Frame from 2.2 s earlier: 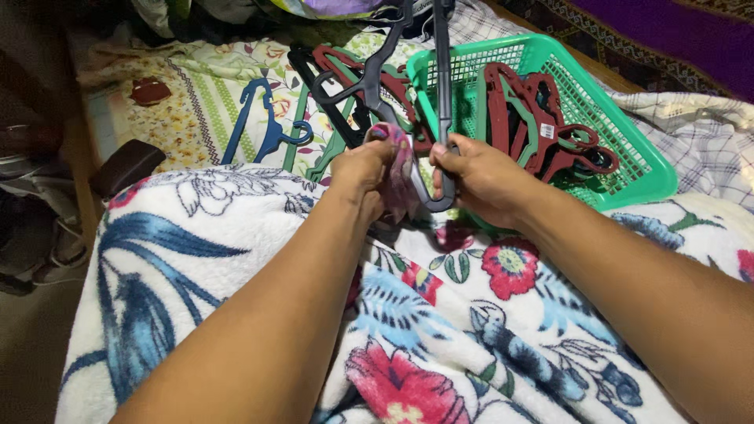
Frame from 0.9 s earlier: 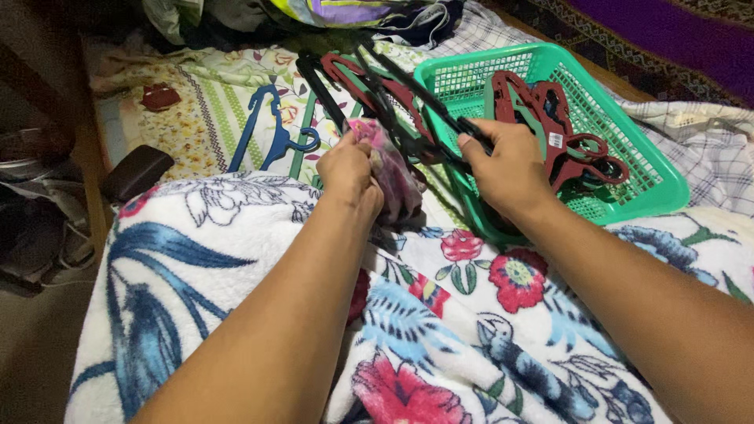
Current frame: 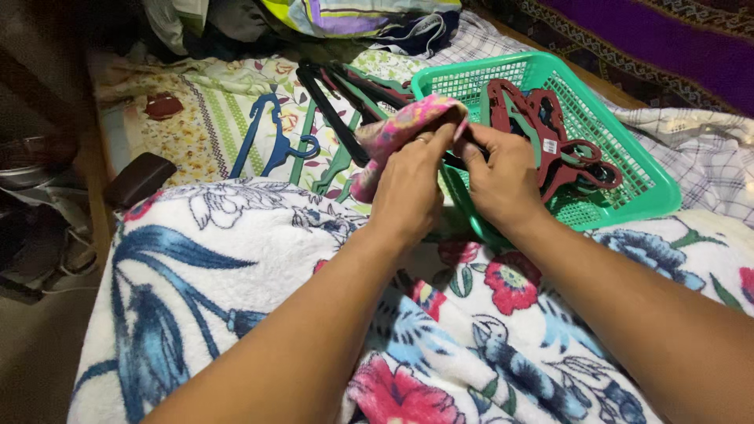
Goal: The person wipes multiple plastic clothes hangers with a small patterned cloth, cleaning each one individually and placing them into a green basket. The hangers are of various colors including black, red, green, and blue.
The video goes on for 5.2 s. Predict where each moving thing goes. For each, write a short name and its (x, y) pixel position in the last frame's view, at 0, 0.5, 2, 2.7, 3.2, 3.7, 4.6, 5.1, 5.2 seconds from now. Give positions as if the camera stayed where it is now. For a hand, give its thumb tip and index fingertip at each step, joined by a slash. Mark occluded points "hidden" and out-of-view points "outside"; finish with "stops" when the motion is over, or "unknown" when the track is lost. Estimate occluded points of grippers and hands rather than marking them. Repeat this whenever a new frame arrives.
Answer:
black plastic hanger: (383, 94) (403, 124) (376, 127) (372, 106) (374, 131) (372, 100) (371, 101) (419, 84) (430, 85)
pink patterned cloth: (401, 132) (356, 124) (339, 120) (394, 130) (337, 130) (398, 138) (389, 127) (316, 140) (313, 140)
left hand: (429, 169)/(453, 120) (394, 146)/(398, 106) (352, 121)/(355, 88) (426, 168)/(436, 123) (357, 137)/(355, 107) (430, 172)/(439, 130) (414, 167)/(428, 126) (351, 139)/(332, 114) (358, 147)/(344, 117)
right hand: (460, 143)/(447, 127) (453, 143)/(446, 126) (437, 149)/(432, 134) (461, 139)/(455, 124) (437, 155)/(431, 140) (458, 147)/(451, 129) (455, 140)/(447, 126) (503, 109)/(487, 108) (516, 119)/(502, 114)

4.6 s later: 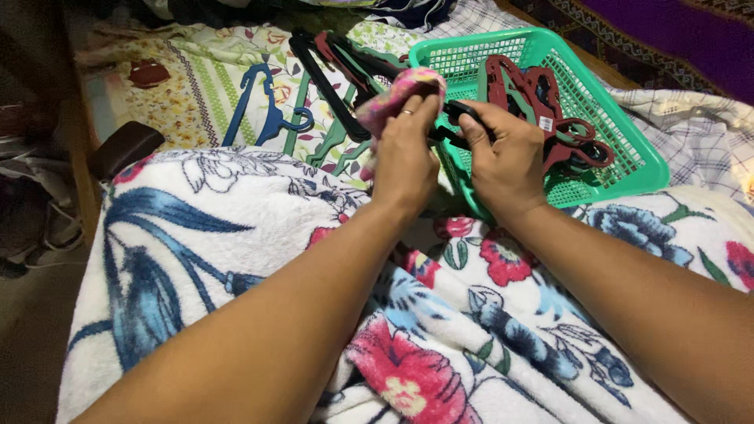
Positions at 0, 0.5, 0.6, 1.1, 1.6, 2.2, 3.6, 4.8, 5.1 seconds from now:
black plastic hanger: (379, 73) (428, 59) (437, 62) (510, 81) (368, 90) (410, 97) (530, 112) (527, 67) (427, 69)
pink patterned cloth: (395, 104) (319, 115) (316, 115) (257, 103) (361, 120) (369, 139) (396, 152) (437, 208) (425, 217)
left hand: (419, 146)/(435, 104) (355, 115)/(336, 89) (362, 123)/(348, 93) (325, 107)/(288, 65) (373, 119)/(371, 101) (350, 89)/(355, 90) (474, 122)/(445, 116) (472, 155)/(414, 160) (443, 138)/(415, 138)
right hand: (463, 117)/(456, 102) (512, 87)/(495, 86) (523, 99)/(509, 94) (557, 124)/(545, 117) (472, 133)/(450, 132) (533, 77)/(478, 106) (504, 111)/(495, 104) (486, 100)/(473, 103) (457, 117)/(443, 99)

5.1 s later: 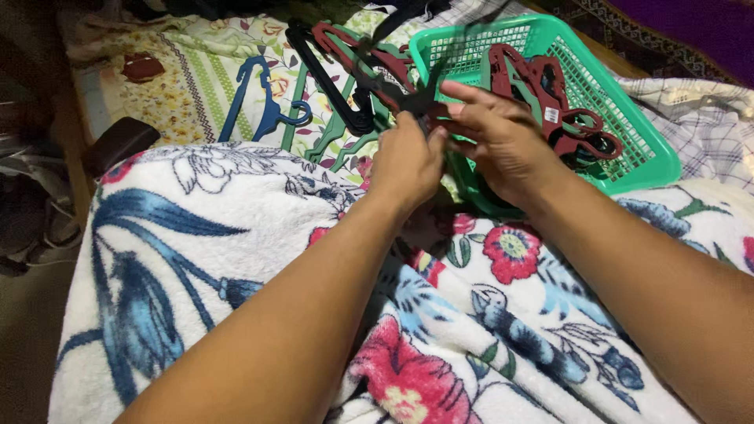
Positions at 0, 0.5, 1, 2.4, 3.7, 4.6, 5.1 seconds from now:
black plastic hanger: (424, 59) (303, 56) (304, 57) (372, 47) (361, 23) (373, 24) (379, 34)
pink patterned cloth: (424, 212) (417, 159) (496, 105) (429, 154) (409, 157) (422, 158) (429, 156)
left hand: (442, 130)/(413, 131) (360, 100)/(377, 115) (374, 102)/(373, 94) (413, 127)/(422, 135) (402, 93)/(401, 105) (420, 109)/(421, 115) (417, 103)/(407, 97)
right hand: (456, 109)/(442, 90) (425, 138)/(431, 145) (565, 27)/(569, 15) (416, 106)/(427, 116) (392, 81)/(400, 78) (428, 78)/(440, 81) (438, 77)/(450, 81)

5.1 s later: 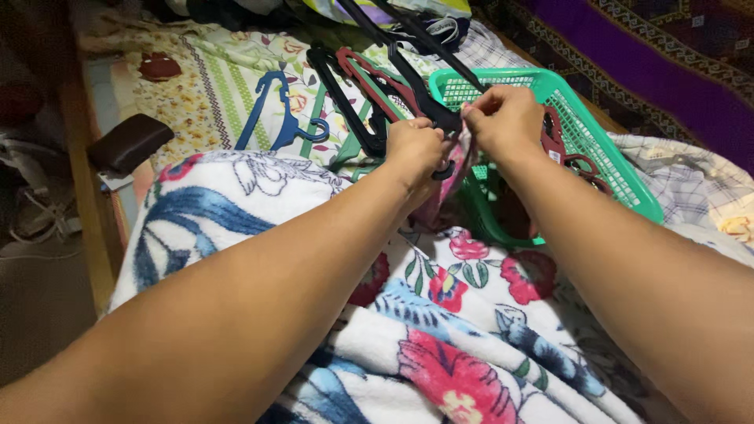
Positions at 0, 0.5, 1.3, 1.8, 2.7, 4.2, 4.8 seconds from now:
black plastic hanger: (418, 61) (435, 63) (452, 65) (442, 58) (420, 61) (357, 52) (365, 60)
pink patterned cloth: (448, 177) (457, 171) (453, 176) (441, 189) (434, 179) (443, 191) (442, 194)
left hand: (443, 127)/(436, 121) (451, 128)/(453, 129) (446, 131)/(455, 130) (450, 139)/(449, 149) (400, 66)/(419, 100) (405, 80)/(403, 96) (399, 83)/(402, 89)
right hand: (466, 107)/(476, 112) (476, 109)/(484, 112) (469, 115)/(476, 115) (442, 107)/(450, 103) (442, 125)/(430, 108) (437, 136)/(448, 135) (432, 140)/(443, 142)

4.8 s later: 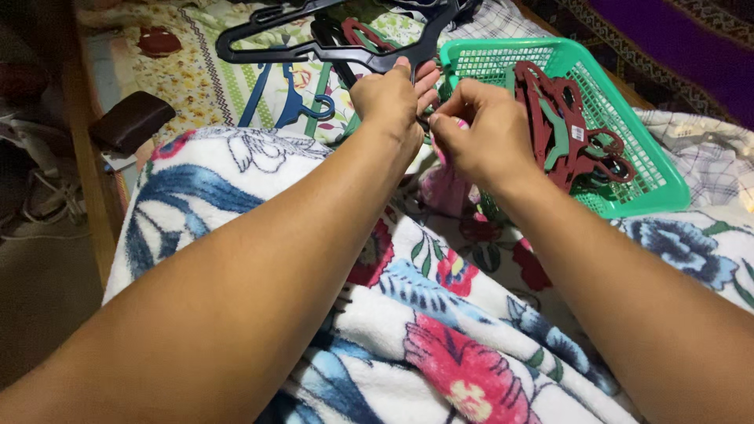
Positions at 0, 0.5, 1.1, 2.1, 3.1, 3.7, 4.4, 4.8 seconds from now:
black plastic hanger: (365, 33) (357, 29) (368, 30) (424, 38) (436, 46) (446, 49) (445, 40) (436, 34)
pink patterned cloth: (448, 177) (444, 182) (447, 172) (462, 141) (471, 141) (473, 143) (480, 150) (482, 148)
left hand: (403, 57)/(406, 65) (399, 63)/(401, 62) (414, 54)/(419, 66) (433, 86)/(442, 89) (430, 90)/(437, 87) (430, 80)/(431, 79) (429, 80)/(437, 81) (419, 86)/(429, 84)
right hand: (437, 118)/(449, 120) (423, 120)/(426, 111) (441, 110)/(450, 104) (485, 62)/(490, 59) (500, 71)/(500, 69) (518, 81)/(520, 76) (531, 96)/(534, 93) (538, 103)/(538, 101)

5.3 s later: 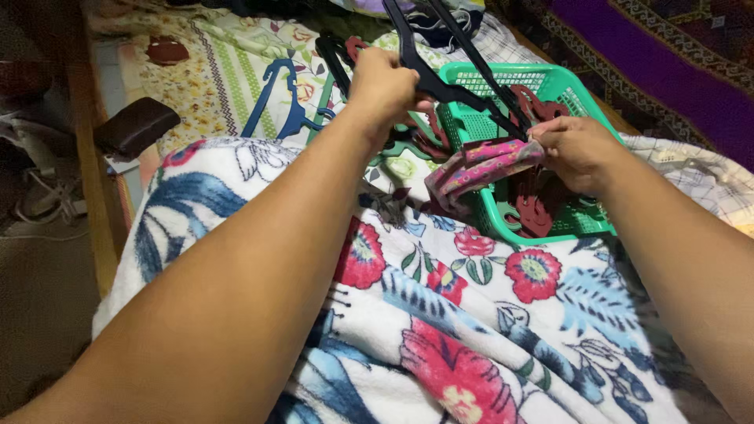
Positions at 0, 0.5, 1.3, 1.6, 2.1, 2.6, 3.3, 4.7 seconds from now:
black plastic hanger: (442, 57) (403, 59) (430, 42) (445, 42) (470, 47) (488, 87) (508, 105) (495, 78)
pink patterned cloth: (483, 168) (458, 187) (442, 190) (454, 183) (461, 176) (463, 169) (478, 171) (426, 198)
left hand: (413, 76)/(424, 80) (458, 125)/(461, 122) (442, 117)/(438, 124) (451, 129)/(447, 131) (456, 135)/(452, 136) (444, 91)/(440, 123) (462, 91)/(451, 128) (461, 69)/(459, 93)
right hand: (536, 135)/(533, 130) (475, 155)/(471, 155) (461, 152)/(462, 146) (472, 126)/(475, 121) (483, 117)/(486, 111) (492, 118)/(492, 114) (529, 125)/(532, 119) (514, 147)/(510, 134)

